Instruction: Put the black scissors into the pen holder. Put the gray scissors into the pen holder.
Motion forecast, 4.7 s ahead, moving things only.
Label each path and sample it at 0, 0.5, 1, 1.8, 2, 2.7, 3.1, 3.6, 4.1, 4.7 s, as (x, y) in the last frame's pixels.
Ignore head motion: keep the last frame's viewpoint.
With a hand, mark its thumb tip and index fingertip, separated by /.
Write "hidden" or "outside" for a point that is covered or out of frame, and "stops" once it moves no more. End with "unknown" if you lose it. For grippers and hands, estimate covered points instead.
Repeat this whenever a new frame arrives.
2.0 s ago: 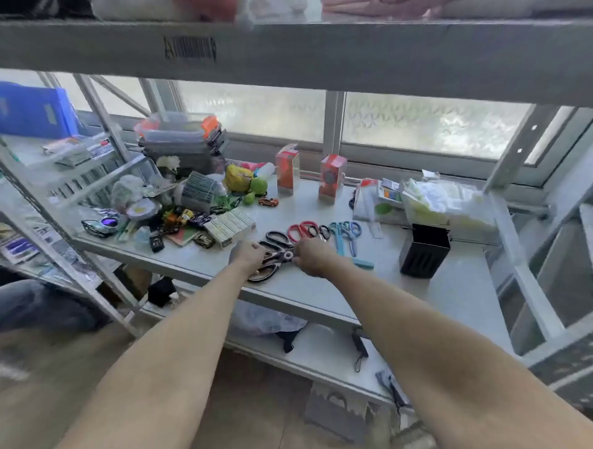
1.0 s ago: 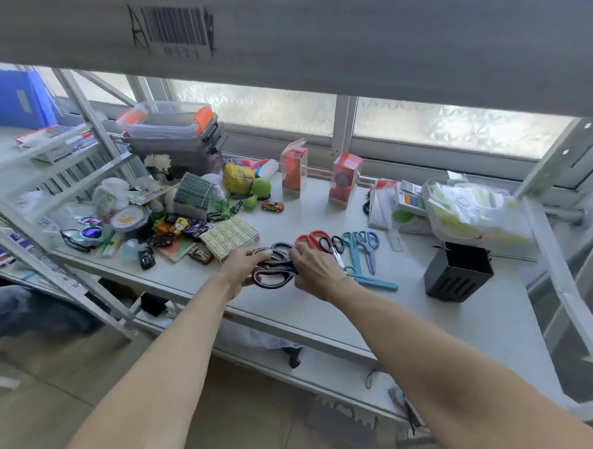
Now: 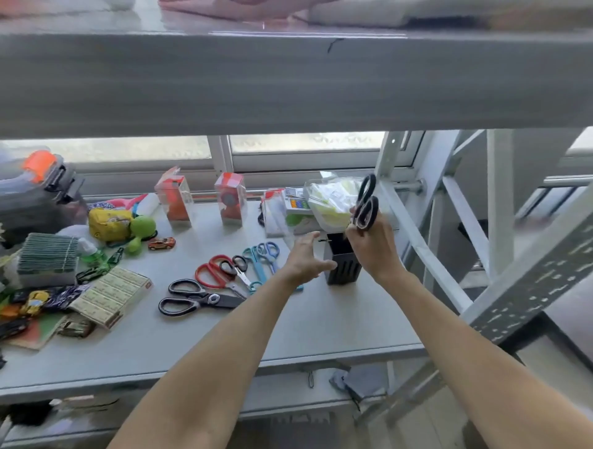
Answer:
large black scissors: (364, 209) (339, 225) (332, 225) (327, 235) stops
large gray-black scissors: (199, 298) (199, 298) (199, 298) (199, 298) (199, 298) (193, 297) (201, 304) (346, 279) (345, 217) (334, 235)
left hand: (336, 264)/(318, 231) (329, 237)/(324, 228) (330, 233)/(333, 237) (322, 240)/(325, 244) (279, 237)/(288, 237) (169, 298)/(159, 293) (180, 279)/(173, 296) (296, 252)/(296, 257) (333, 265)/(334, 251) (332, 272)/(331, 249)
right hand: (354, 227)/(351, 218) (340, 240)/(336, 235) (334, 241)/(334, 233) (354, 225)/(344, 222) (346, 180)/(340, 183) (226, 298)/(218, 290) (226, 312)/(228, 299) (326, 283)/(325, 277) (340, 233)/(347, 227) (350, 248)/(340, 234)

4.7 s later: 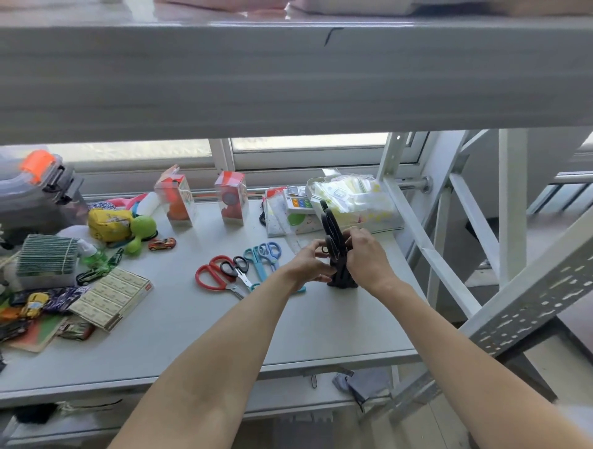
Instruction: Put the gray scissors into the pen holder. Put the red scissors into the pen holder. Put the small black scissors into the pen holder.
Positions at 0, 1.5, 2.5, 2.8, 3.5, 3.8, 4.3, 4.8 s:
red scissors: (218, 277) (213, 295) (400, 244) (361, 221) (345, 235) (354, 234) (356, 239) (356, 239)
left hand: (335, 274)/(334, 250) (197, 278)/(194, 288) (328, 263)/(320, 243) (335, 272)/(334, 253) (337, 272)/(336, 254) (300, 263)/(302, 246) (219, 266)/(214, 258) (229, 273)/(231, 258)
right hand: (354, 250)/(343, 236) (235, 304)/(231, 288) (376, 244)/(385, 239) (356, 226)/(357, 223) (341, 245)/(344, 232) (360, 238)/(358, 228) (351, 265)/(342, 266) (251, 296)/(251, 290)

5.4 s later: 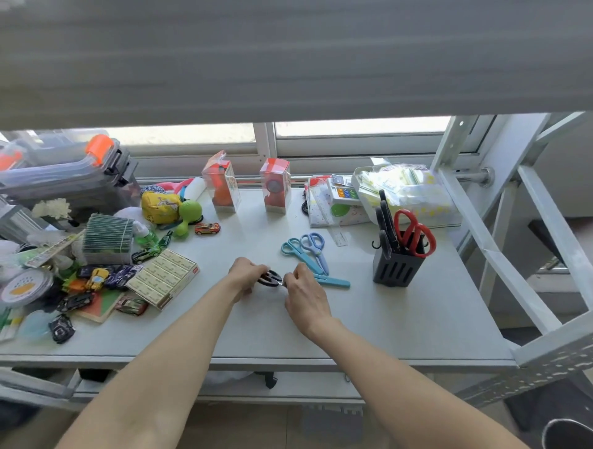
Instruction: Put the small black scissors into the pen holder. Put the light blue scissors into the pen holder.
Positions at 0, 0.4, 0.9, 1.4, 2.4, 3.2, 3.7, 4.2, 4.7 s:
small black scissors: (272, 280) (292, 270) (489, 263) (458, 211) hidden hidden hidden hidden hidden
light blue scissors with blade cover: (329, 281) (329, 281) (329, 281) (329, 281) (329, 281) (320, 285) (401, 286) (498, 220) hidden
left hand: (267, 270)/(262, 277) (284, 244)/(280, 263) (383, 260)/(374, 243) (387, 267)/(386, 256) (342, 257)/(344, 238) (306, 289)/(298, 277) (369, 261)/(361, 267) (388, 269)/(385, 250) (387, 270)/(385, 252)
right hand: (296, 289)/(290, 282) (301, 282)/(305, 279) (469, 259)/(475, 267) (445, 213)/(448, 217) (462, 239)/(442, 247) (336, 292)/(334, 279) (380, 287)/(382, 289) (467, 215)/(459, 216) (428, 220)/(415, 239)

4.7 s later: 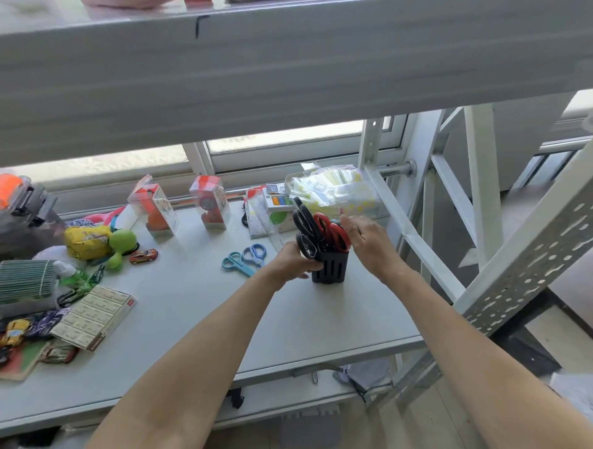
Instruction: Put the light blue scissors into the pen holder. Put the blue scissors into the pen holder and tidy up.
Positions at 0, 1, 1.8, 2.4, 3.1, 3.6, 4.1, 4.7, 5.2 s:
light blue scissors: (238, 265) (237, 262) (257, 285) (395, 232) (346, 214) (338, 220) (340, 225) stops
blue scissors: (256, 256) (256, 256) (256, 256) (256, 256) (256, 256) (256, 256) (259, 260) (251, 286) (291, 292)
left hand: (319, 268)/(317, 252) (225, 264)/(229, 249) (245, 267)/(246, 277) (321, 267)/(319, 251) (321, 266)/(320, 251) (311, 269)/(313, 247) (250, 262)/(254, 244) (243, 275)/(245, 274) (277, 267)/(275, 281)
right hand: (342, 217)/(336, 236) (250, 275)/(243, 264) (259, 290)/(261, 288) (387, 226)/(380, 223) (339, 209)/(347, 235) (347, 210)/(336, 232) (285, 287)/(279, 287) (268, 287)/(266, 284) (297, 301)/(298, 296)

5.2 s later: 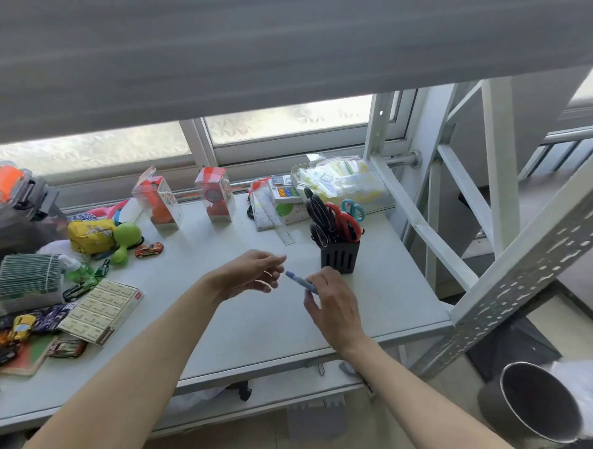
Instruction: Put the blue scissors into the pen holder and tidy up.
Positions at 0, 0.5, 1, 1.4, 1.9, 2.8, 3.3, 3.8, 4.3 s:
large black scissors: (317, 227) (317, 227) (317, 227) (317, 227) (317, 227) (312, 220) (317, 217) (304, 216) (306, 217)
red scissors: (344, 224) (344, 224) (344, 224) (344, 224) (344, 224) (333, 221) (335, 214) (322, 213) (321, 216)
light blue scissors with blade cover: (353, 215) (353, 215) (353, 215) (353, 215) (353, 215) (349, 229) (352, 222) (341, 235) (341, 235)
light blue scissors: (353, 210) (353, 210) (353, 210) (353, 210) (353, 210) (351, 226) (352, 222) (341, 236) (341, 236)
blue scissors: (302, 282) (412, 196) (366, 188) (357, 206) (357, 215) (356, 219) (354, 218) (346, 220) (345, 217)
left hand: (287, 258)/(285, 273) (333, 253)/(329, 239) (335, 255)/(332, 240) (336, 257)/(334, 238) (335, 258)/(313, 205) (342, 250)/(339, 226) (336, 242)/(325, 203) (333, 240)/(319, 210) (332, 243)/(318, 210)
right hand: (307, 292)/(309, 287) (396, 194)/(392, 201) (358, 196)/(360, 196) (347, 213)/(353, 218) (361, 202)/(353, 220) (347, 249)/(338, 197) (333, 242)/(338, 206) (338, 245)/(329, 196) (332, 239)/(333, 214)

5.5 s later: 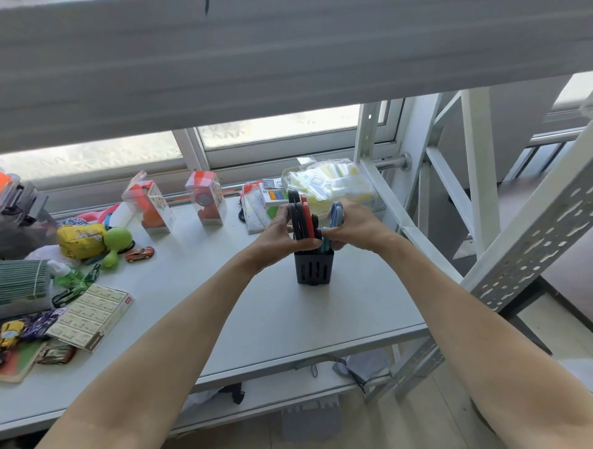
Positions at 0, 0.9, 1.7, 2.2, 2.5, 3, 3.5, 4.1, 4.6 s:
blue scissors: (335, 218) (330, 220) (329, 236) (328, 243) (330, 231) (331, 238) (329, 233) (329, 233) (329, 237)
left hand: (319, 242)/(305, 212) (319, 244)/(304, 213) (314, 256)/(314, 229) (312, 255)/(311, 233) (313, 255)/(313, 235) (320, 255)/(314, 228) (315, 255)/(310, 226) stops
right hand: (319, 232)/(331, 219) (320, 219)/(328, 221) (325, 248)/(320, 218) (310, 233)/(308, 215) (312, 237)/(311, 220) (328, 232)/(327, 222) (324, 239)/(323, 220) (325, 248)/(322, 222) (324, 253)/(323, 227)

